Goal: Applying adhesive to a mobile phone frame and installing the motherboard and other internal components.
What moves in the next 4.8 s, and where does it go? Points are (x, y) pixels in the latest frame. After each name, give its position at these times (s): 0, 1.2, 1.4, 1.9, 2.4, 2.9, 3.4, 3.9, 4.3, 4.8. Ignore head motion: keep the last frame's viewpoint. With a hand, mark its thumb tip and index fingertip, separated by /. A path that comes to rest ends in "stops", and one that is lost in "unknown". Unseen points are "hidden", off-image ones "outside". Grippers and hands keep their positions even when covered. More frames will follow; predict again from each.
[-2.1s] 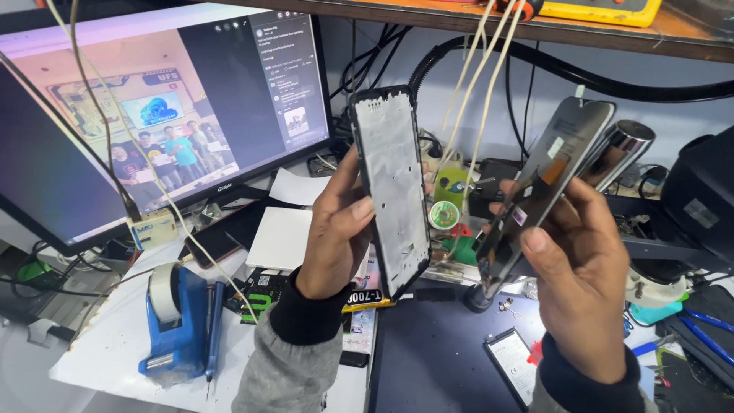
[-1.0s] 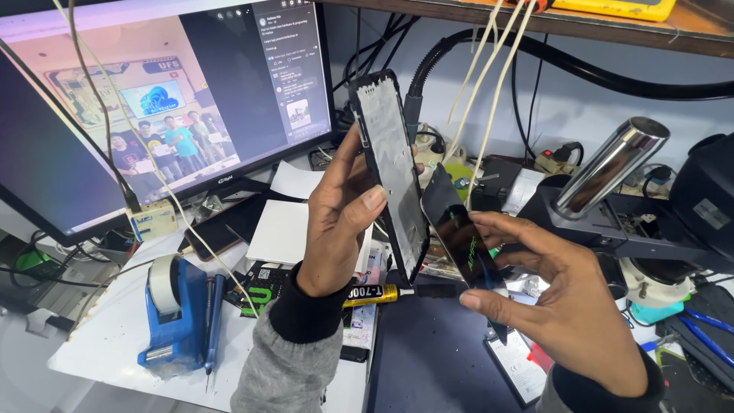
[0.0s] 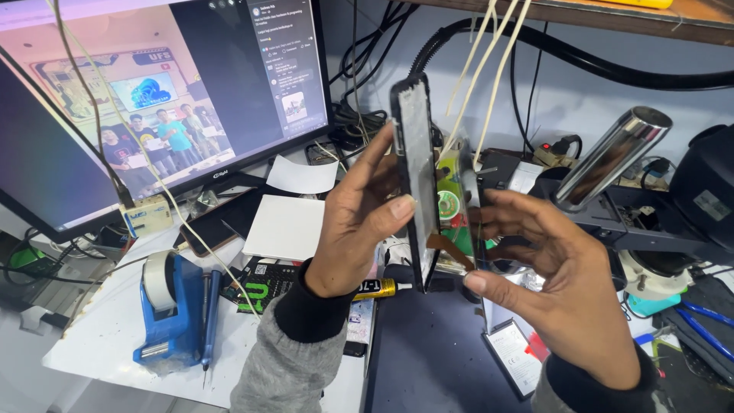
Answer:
black phone frame with silver inner plate: (416, 184) (436, 191) (450, 199) (463, 206) (467, 207) (469, 209) (470, 208) (426, 194) (400, 192) (400, 193)
AiMPro replacement phone screen: (468, 224) (478, 232) (485, 224) (493, 209) (491, 210) (489, 207) (475, 210) (431, 194) (403, 192) (401, 193)
left hand: (409, 202)/(396, 125) (434, 215)/(420, 136) (447, 222)/(440, 141) (463, 230)/(459, 148) (463, 228)/(460, 150) (467, 231)/(464, 152) (469, 229)/(469, 152) (400, 189)/(427, 137) (397, 173)/(396, 149) (386, 164)/(388, 151)
right hand: (467, 276)/(488, 191) (472, 268)/(495, 178) (472, 266)/(501, 176) (473, 259)/(510, 172) (472, 260)/(508, 171) (470, 258)/(506, 171) (460, 257)/(488, 176) (449, 243)/(449, 192) (419, 237)/(413, 224) (418, 240)/(410, 226)

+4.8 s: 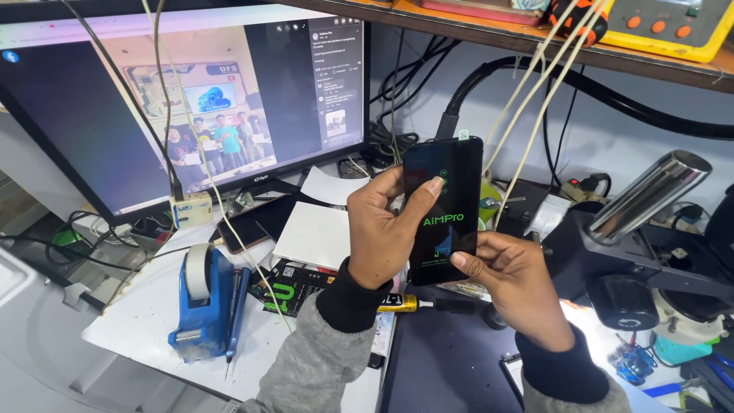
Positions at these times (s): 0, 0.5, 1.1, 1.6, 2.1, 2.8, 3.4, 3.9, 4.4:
black phone frame with silver inner plate: (440, 211) (438, 222) (435, 222) (435, 213) (435, 217) (442, 223) (438, 206) (441, 220) (462, 225)
AiMPro replacement phone screen: (442, 211) (439, 222) (436, 222) (437, 213) (437, 217) (443, 223) (440, 206) (442, 220) (464, 228)
left hand: (434, 182)/(435, 171) (431, 179)/(430, 181) (432, 180)/(429, 173) (439, 186)/(434, 181) (432, 184)/(431, 180) (445, 189)/(438, 184) (439, 191)/(433, 186) (447, 190)/(441, 185) (434, 210)/(429, 186)
right hand: (452, 258)/(445, 244) (457, 264)/(466, 260) (452, 265)/(446, 248) (450, 265)/(444, 249) (450, 263)/(444, 256) (454, 261)/(449, 255) (446, 276)/(457, 220) (450, 258)/(444, 249) (458, 268)/(470, 229)

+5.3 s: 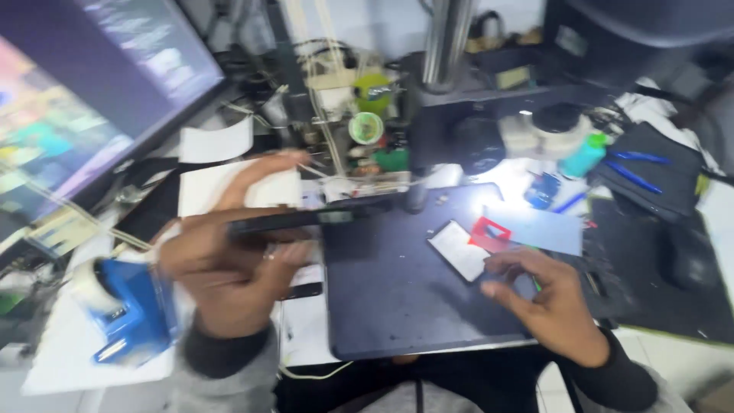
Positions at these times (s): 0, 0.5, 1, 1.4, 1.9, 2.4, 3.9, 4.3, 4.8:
black phone frame with silver inner plate: (315, 218) (449, 246) (452, 267) (494, 270) (525, 263) (560, 261) (410, 302) (410, 300) (421, 293)
AiMPro replacement phone screen: (315, 221) (450, 249) (453, 269) (494, 270) (525, 263) (560, 261) hidden hidden hidden
black and green printed card: (218, 251) (218, 251) (218, 251) (218, 251) (265, 243) (253, 213) (405, 272) (405, 272) hidden
left hand: (343, 241)/(331, 240) (408, 273)/(413, 246) (413, 289)/(414, 265) (283, 207)/(277, 183) (267, 265)/(260, 220) (237, 249)/(244, 232) (373, 321)/(365, 292) (379, 329)/(366, 280) (423, 328)/(419, 281)
right hand: (490, 299)/(486, 268) (451, 265)/(467, 250) (475, 263)/(498, 237) (510, 260)/(534, 230) (537, 254)/(560, 214) (589, 252)/(606, 213) (386, 337)/(400, 309) (474, 280)/(472, 265) (455, 319)/(459, 270)

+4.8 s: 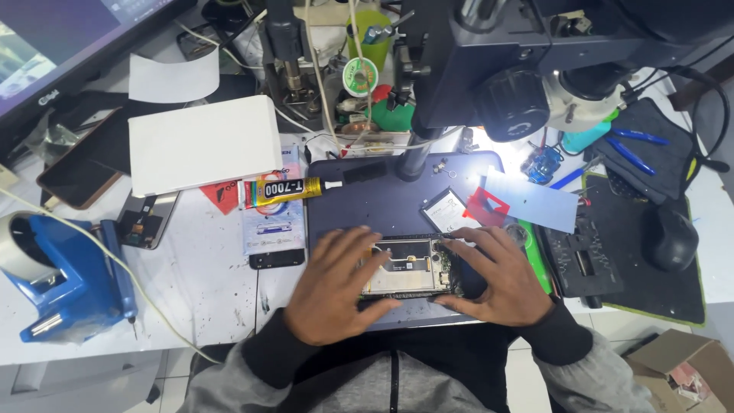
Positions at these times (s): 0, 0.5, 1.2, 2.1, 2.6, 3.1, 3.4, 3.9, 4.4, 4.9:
left hand: (403, 304)/(400, 255) (435, 297)/(437, 250) (437, 303)/(439, 251) stops

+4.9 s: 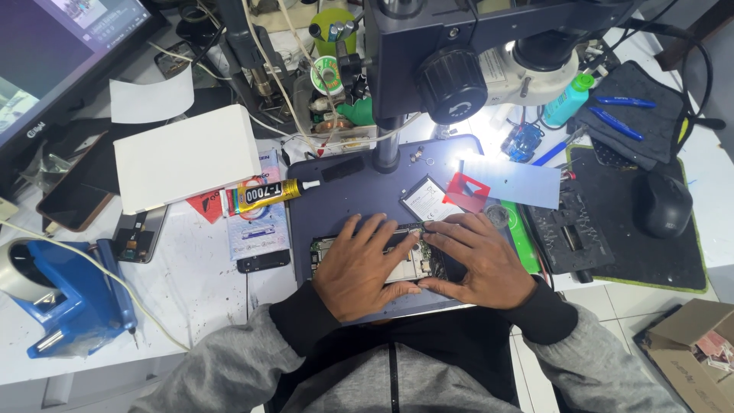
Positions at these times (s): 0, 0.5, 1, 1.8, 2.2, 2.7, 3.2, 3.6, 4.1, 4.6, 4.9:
left hand: (417, 290)/(416, 236) (415, 290)/(412, 237) (416, 291)/(414, 239) (413, 288)/(409, 239) (405, 287)/(400, 234) (399, 283)/(386, 240) stops
right hand: (418, 283)/(420, 240) (418, 284)/(420, 240) (418, 284)/(420, 241) (413, 282)/(411, 240) (410, 281)/(408, 235) (410, 279)/(402, 236) (409, 278)/(404, 235) (409, 278)/(406, 233) (408, 278)/(403, 235) (406, 279)/(405, 233) (408, 281)/(410, 239)

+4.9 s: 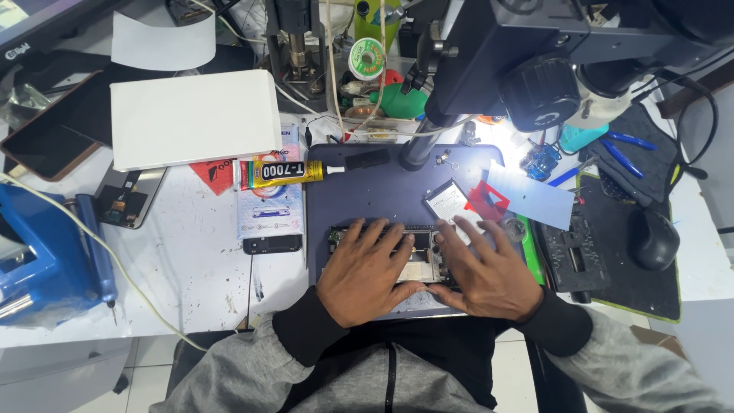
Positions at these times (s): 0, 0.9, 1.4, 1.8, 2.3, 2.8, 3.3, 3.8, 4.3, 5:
left hand: (423, 284)/(412, 240) (433, 292)/(432, 227) (440, 294)/(437, 240) (441, 295)/(438, 242) (441, 295)/(440, 243) stops
right hand: (430, 285)/(437, 243) (437, 285)/(447, 239) (441, 284)/(453, 245) stops

